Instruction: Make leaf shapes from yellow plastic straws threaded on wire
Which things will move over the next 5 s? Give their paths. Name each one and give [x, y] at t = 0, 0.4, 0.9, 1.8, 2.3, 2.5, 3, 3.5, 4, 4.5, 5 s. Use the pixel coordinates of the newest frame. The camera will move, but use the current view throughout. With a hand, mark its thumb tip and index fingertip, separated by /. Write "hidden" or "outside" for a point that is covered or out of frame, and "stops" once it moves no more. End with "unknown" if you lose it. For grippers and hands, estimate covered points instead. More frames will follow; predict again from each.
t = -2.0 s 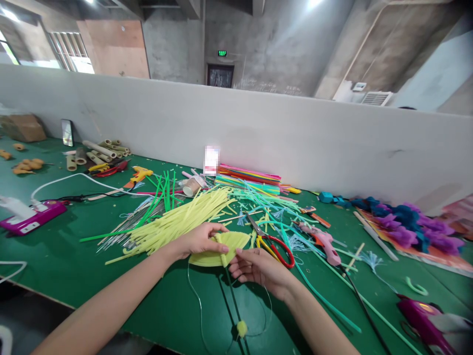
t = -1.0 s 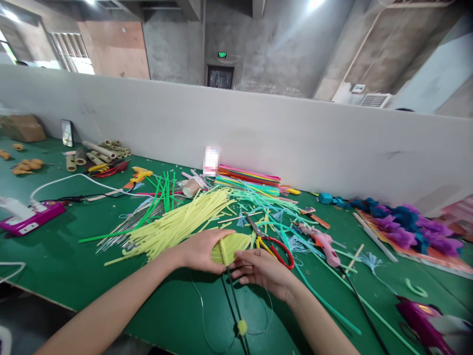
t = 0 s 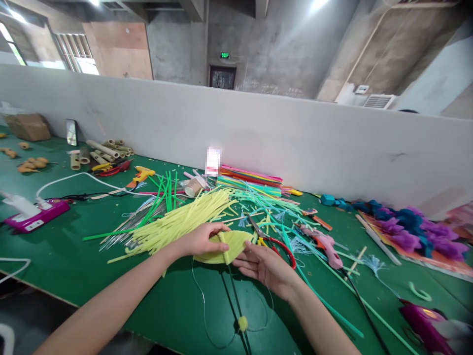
yellow woven leaf on wire stem: [225, 250] [225, 249] [225, 249] [225, 250] [224, 251] [226, 251] [240, 233] [242, 234] [241, 233] [241, 236] [244, 241]
left hand: [230, 249]/[232, 235] [229, 248]/[231, 233] [230, 250]/[232, 235] [230, 251]/[233, 236] [230, 238]/[232, 238] [225, 224]/[231, 233] [222, 218]/[227, 226] [226, 228]/[225, 227] [225, 228]/[224, 221] [226, 240]/[227, 225] [231, 243]/[230, 229]
right hand: [245, 243]/[238, 248] [245, 245]/[242, 246] [246, 244]/[245, 246] [247, 246]/[247, 244] [247, 240]/[240, 245] [249, 239]/[244, 243] [261, 232]/[258, 231] [263, 231]/[259, 231] [260, 232]/[258, 233] [260, 232]/[259, 234] [258, 231]/[257, 230]

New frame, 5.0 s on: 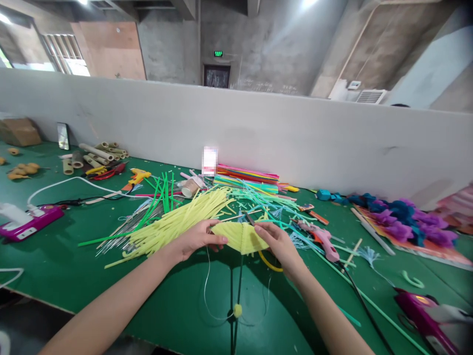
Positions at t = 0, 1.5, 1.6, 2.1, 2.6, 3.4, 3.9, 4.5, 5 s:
yellow woven leaf on wire stem: [242, 240] [249, 246] [249, 245] [249, 244] [248, 244] stops
left hand: [229, 242]/[228, 228] [244, 258]/[245, 239] [243, 256]/[246, 236] [236, 247]/[236, 232] [227, 237]/[228, 227] [228, 239]/[230, 224] [228, 236]/[229, 225] [221, 223]/[222, 231] [226, 231]/[225, 233]
right hand: [255, 229]/[255, 228] [256, 234]/[257, 240] [255, 234]/[256, 240] [257, 233]/[256, 238] [255, 233]/[256, 239] [255, 233]/[254, 240] stops

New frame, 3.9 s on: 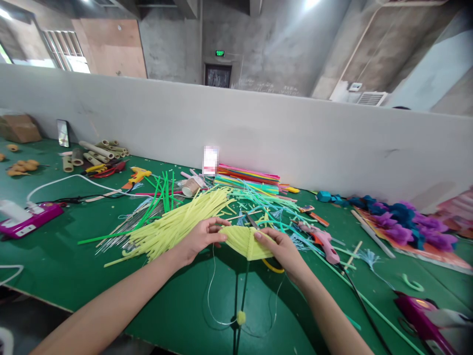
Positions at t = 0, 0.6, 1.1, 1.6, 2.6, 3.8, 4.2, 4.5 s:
yellow woven leaf on wire stem: [248, 244] [247, 245] [246, 246] [239, 231] [250, 248] [235, 255] stops
single yellow straw: hidden hidden hidden hidden hidden [174, 247] [174, 248] [181, 258]
scissors with red and yellow handles: [268, 248] [268, 248] [268, 248] [268, 248] [268, 248] [269, 240] [274, 240] [278, 242]
left hand: [229, 237]/[230, 225] [223, 224]/[223, 231] [227, 231]/[226, 234] [220, 218]/[218, 224] [232, 241]/[235, 225] [196, 213]/[196, 207] [197, 217]/[198, 213] [221, 223]/[216, 227]
right hand: [256, 234]/[253, 239] [256, 233]/[253, 239] [255, 235]/[251, 240] [261, 227]/[255, 225] [264, 225]/[241, 226] [250, 237]/[246, 235] [258, 232]/[257, 238] [257, 233]/[256, 224]

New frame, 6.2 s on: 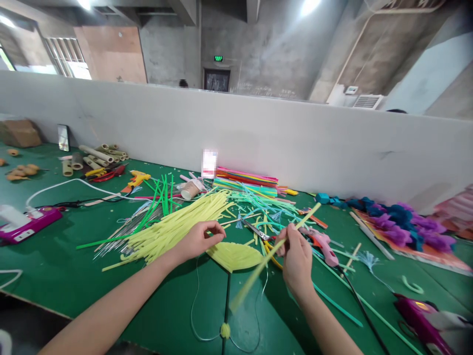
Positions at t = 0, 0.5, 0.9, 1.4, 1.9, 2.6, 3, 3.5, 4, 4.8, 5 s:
yellow woven leaf on wire stem: [234, 257] [235, 259] [237, 253] [237, 254] [234, 236] [234, 236] [234, 236] [234, 236] [234, 236] [233, 237] [232, 233]
single yellow straw: [276, 248] [287, 240] [270, 252] [262, 256] [252, 269] [243, 255] [241, 255] [240, 254] [239, 250] [236, 245] [239, 240]
left hand: [224, 236]/[225, 238] [214, 270]/[235, 244] [216, 268]/[223, 261] [217, 305]/[224, 276] [216, 268]/[217, 266] [225, 225]/[220, 229] [226, 232]/[227, 240] [226, 230]/[227, 242] [227, 230]/[228, 237] [223, 228]/[225, 234] [223, 230]/[221, 239]
right hand: [291, 225]/[281, 239] [299, 230]/[285, 241] [278, 229]/[276, 244] [270, 230]/[269, 245] [267, 232]/[267, 245] [253, 240]/[254, 254] [252, 239]/[253, 254] [251, 236]/[251, 252] [249, 240]/[250, 254] [252, 239]/[247, 249] [248, 243]/[242, 242]

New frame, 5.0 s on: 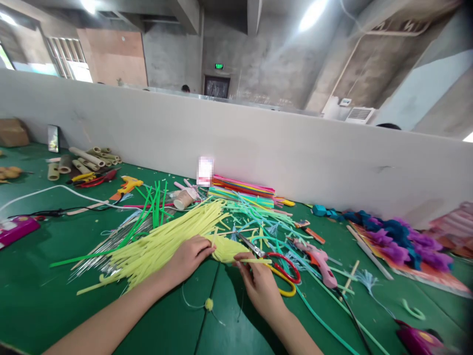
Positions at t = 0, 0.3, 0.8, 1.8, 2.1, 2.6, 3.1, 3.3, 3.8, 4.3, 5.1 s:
yellow woven leaf on wire stem: [225, 250] [225, 253] [229, 255] [230, 259] [230, 258] [226, 260] [230, 251] [231, 250] [229, 255] stops
single yellow straw: [232, 261] [228, 267] [227, 270] [223, 276] [223, 269] [223, 272] [227, 263] [228, 263] [228, 272] stops
left hand: [215, 250]/[212, 259] [217, 252]/[217, 257] [221, 261]/[225, 262] [226, 267]/[228, 256] [224, 266]/[225, 266] [223, 261]/[222, 263] [217, 252]/[216, 253] [216, 253]/[217, 253] [222, 262]/[225, 263] [225, 268]/[230, 263] [223, 263]/[221, 268]
right hand: [241, 266]/[235, 263] [236, 270]/[229, 265] [237, 266]/[230, 263] [230, 271]/[219, 271] [228, 272]/[223, 263] [239, 258]/[234, 257] [251, 252]/[247, 254] [253, 252]/[248, 253] [245, 256]/[241, 260] [243, 260]/[237, 257] [234, 270]/[231, 272]

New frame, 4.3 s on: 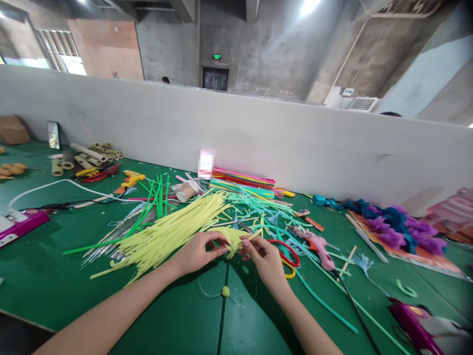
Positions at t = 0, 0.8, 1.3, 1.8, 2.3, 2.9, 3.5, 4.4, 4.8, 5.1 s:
yellow woven leaf on wire stem: [232, 240] [232, 239] [230, 238] [233, 239] [230, 238] [227, 234] [230, 224] stops
single yellow straw: [231, 254] [229, 255] [231, 259] [225, 250] [229, 252] [225, 248] [231, 234] [232, 230] stops
left hand: [229, 250]/[233, 246] [226, 246]/[224, 251] [229, 255]/[230, 257] [232, 256]/[227, 252] [232, 256]/[235, 258] [219, 234]/[218, 236] [213, 223]/[211, 226] [212, 221]/[208, 224] stops
right hand: [245, 241]/[240, 240] [237, 252]/[234, 254] [237, 247]/[231, 244] [232, 253]/[228, 252] [235, 250]/[232, 248] [253, 240]/[247, 240] [268, 231]/[262, 231] [269, 231]/[265, 234] stops

